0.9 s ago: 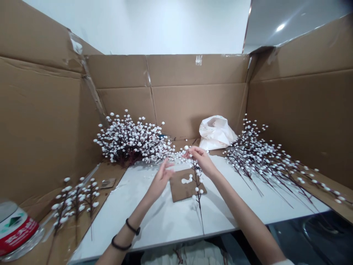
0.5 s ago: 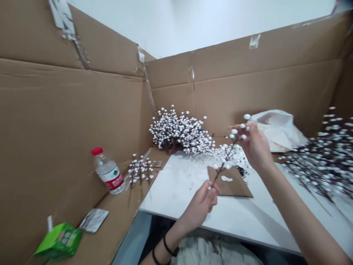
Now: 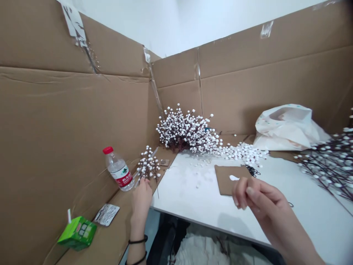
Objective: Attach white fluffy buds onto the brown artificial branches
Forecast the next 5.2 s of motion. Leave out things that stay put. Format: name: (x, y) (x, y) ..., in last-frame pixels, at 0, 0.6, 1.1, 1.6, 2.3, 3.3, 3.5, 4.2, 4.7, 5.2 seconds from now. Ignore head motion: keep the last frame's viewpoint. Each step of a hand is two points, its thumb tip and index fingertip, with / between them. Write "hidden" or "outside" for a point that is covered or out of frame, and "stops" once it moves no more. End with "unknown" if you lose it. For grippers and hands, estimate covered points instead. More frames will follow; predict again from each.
small bunch of budded branches: (149, 169) (149, 166) (148, 165) (144, 162) (147, 163) (147, 161) (148, 161) (149, 162) (142, 159) (146, 164)
left hand: (146, 183)/(149, 184) (156, 179)/(151, 181) (152, 179)/(150, 182) (143, 175)/(144, 175) (142, 179)/(140, 173) (139, 177)/(140, 177) (138, 173)/(138, 174) (143, 174)/(142, 175) (135, 176)/(136, 175) (145, 184)/(143, 186)
right hand: (246, 187)/(251, 208) (245, 204)/(249, 232) (235, 203)/(240, 225) (232, 204)/(231, 215) (233, 206)/(229, 212) (234, 208)/(229, 213) stops

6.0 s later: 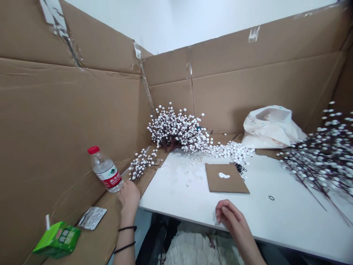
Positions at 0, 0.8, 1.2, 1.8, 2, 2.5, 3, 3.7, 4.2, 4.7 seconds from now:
brown branch with sparse white buds: hidden hidden hidden hidden hidden hidden hidden (290, 170) (301, 174) (235, 156)
left hand: (130, 185)/(130, 185) (128, 177)/(129, 176) (135, 177)/(131, 178) (155, 159)/(156, 155) (184, 159)/(186, 159) (207, 153)/(210, 153) (200, 156)/(203, 156) (202, 160)/(206, 160) (205, 161)/(207, 162) (201, 154)/(204, 149)
right hand: (221, 206)/(217, 212) (162, 162)/(160, 160) (163, 160)/(163, 161) (193, 161)/(188, 160) (215, 165)/(213, 163) (308, 183)/(315, 181) (283, 175)/(281, 178) (300, 184)/(297, 185) (313, 192)/(308, 192) (262, 171)/(257, 172)

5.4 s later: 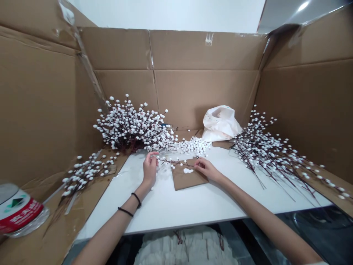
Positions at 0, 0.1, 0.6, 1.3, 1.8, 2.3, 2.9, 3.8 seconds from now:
brown branch with sparse white buds: (176, 162) (176, 162) (176, 164) (180, 169) (178, 166) (178, 165) (186, 159) (189, 163)
left hand: (155, 157)/(158, 154) (155, 158)/(157, 155) (156, 161)/(162, 160) (157, 163)/(164, 165) (158, 161)/(164, 163) (157, 161)/(163, 162) (166, 160)/(171, 157) (169, 165)/(178, 165)
right hand: (196, 166)/(195, 167) (195, 167)/(195, 168) (195, 168)/(196, 168) (197, 171)/(197, 172) (196, 168)/(197, 169) (196, 168)/(196, 169) (205, 155)/(207, 159) (208, 159)/(205, 163)

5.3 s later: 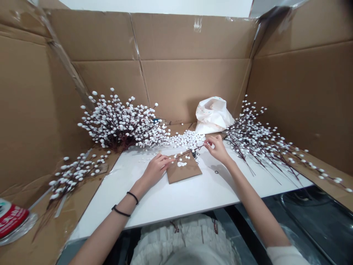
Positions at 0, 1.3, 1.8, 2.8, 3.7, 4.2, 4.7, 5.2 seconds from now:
brown branch with sparse white buds: (186, 153) (219, 132) (221, 114) (174, 120) (171, 134) (171, 134) (170, 129) (170, 130)
left hand: (169, 164)/(176, 160) (170, 150)/(174, 150) (176, 142)/(177, 143) (173, 146)/(172, 142) (173, 146)/(171, 144) (174, 147)/(171, 145) stops
right hand: (204, 144)/(205, 146) (231, 131)/(228, 136) (223, 131)/(222, 138) (183, 139)/(182, 144) (179, 145)/(178, 150) stops

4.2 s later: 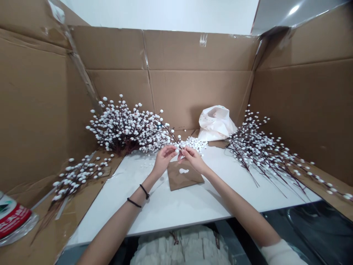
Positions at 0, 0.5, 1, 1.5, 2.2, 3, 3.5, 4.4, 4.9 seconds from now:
brown branch with sparse white buds: (176, 140) (175, 135) (174, 137) (175, 139) (226, 114) (175, 133) (172, 141) (182, 144) (185, 145)
white fluffy bud: hidden hidden hidden hidden hidden (169, 147) (166, 145) (178, 149) (175, 149)
left hand: (177, 153)/(175, 151) (178, 153)/(176, 151) (178, 153)/(177, 153) (179, 154)/(177, 154) (191, 153)/(192, 152) (169, 149)/(173, 146) (170, 145)/(170, 146) (182, 151)/(181, 157) (178, 151)/(173, 147)
right hand: (183, 151)/(183, 157) (183, 150)/(183, 157) (183, 151)/(182, 157) (182, 151)/(182, 157) (218, 130)/(215, 137) (187, 145)/(189, 149) (182, 151)/(185, 154) (184, 150)/(184, 151) (186, 147)/(187, 152)

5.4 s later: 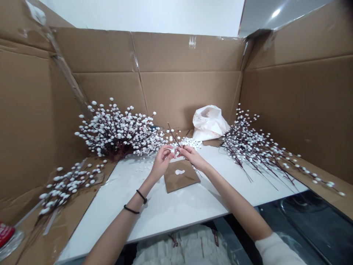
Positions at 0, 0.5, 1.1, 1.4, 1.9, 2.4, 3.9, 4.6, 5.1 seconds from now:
brown branch with sparse white buds: (180, 146) (179, 147) (178, 147) (178, 147) (178, 148) (177, 149) (184, 161) (182, 168) (186, 168)
left hand: (174, 152)/(172, 150) (174, 154)/(171, 153) (174, 154)/(170, 154) (174, 155)/(170, 154) (175, 155)/(171, 155) (175, 156)/(172, 156) (163, 156)/(169, 156) (169, 152)/(170, 157) (174, 156)/(177, 153)
right hand: (179, 149)/(179, 153) (178, 151)/(178, 154) (178, 151)/(176, 154) (177, 151)/(177, 155) (177, 152)/(178, 156) (176, 153)/(178, 158) (178, 156)/(179, 161) (182, 146)/(178, 156) (178, 151)/(176, 161)

